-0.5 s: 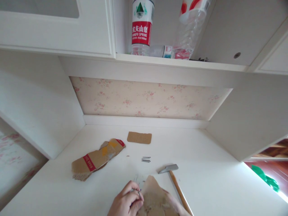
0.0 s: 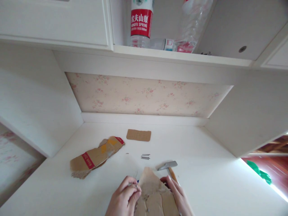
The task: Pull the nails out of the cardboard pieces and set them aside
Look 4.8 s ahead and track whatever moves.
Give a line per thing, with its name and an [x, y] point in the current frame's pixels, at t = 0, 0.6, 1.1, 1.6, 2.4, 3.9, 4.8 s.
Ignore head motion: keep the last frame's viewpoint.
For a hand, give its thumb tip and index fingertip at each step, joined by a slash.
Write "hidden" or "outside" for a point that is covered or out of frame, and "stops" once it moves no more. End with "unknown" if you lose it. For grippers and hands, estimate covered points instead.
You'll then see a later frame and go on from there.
torn brown cardboard piece with blue backing: [153, 195] [146, 195] [143, 201] [143, 199] [146, 195] [146, 192] [147, 188]
small steel nail: [135, 186] [125, 175] hidden hidden [124, 190] hidden hidden
left hand: [139, 189]/[141, 198] [129, 179]/[129, 184] [119, 185]/[118, 184] [124, 185]/[126, 187] [129, 193]/[129, 196] [143, 215]/[149, 188] [151, 196]/[153, 199]
right hand: [168, 176]/[159, 182] [166, 187]/[161, 185] [164, 191]/[161, 194] [165, 188]/[161, 189] [165, 189]/[161, 188] [151, 196]/[146, 193] [155, 202]/[156, 186]

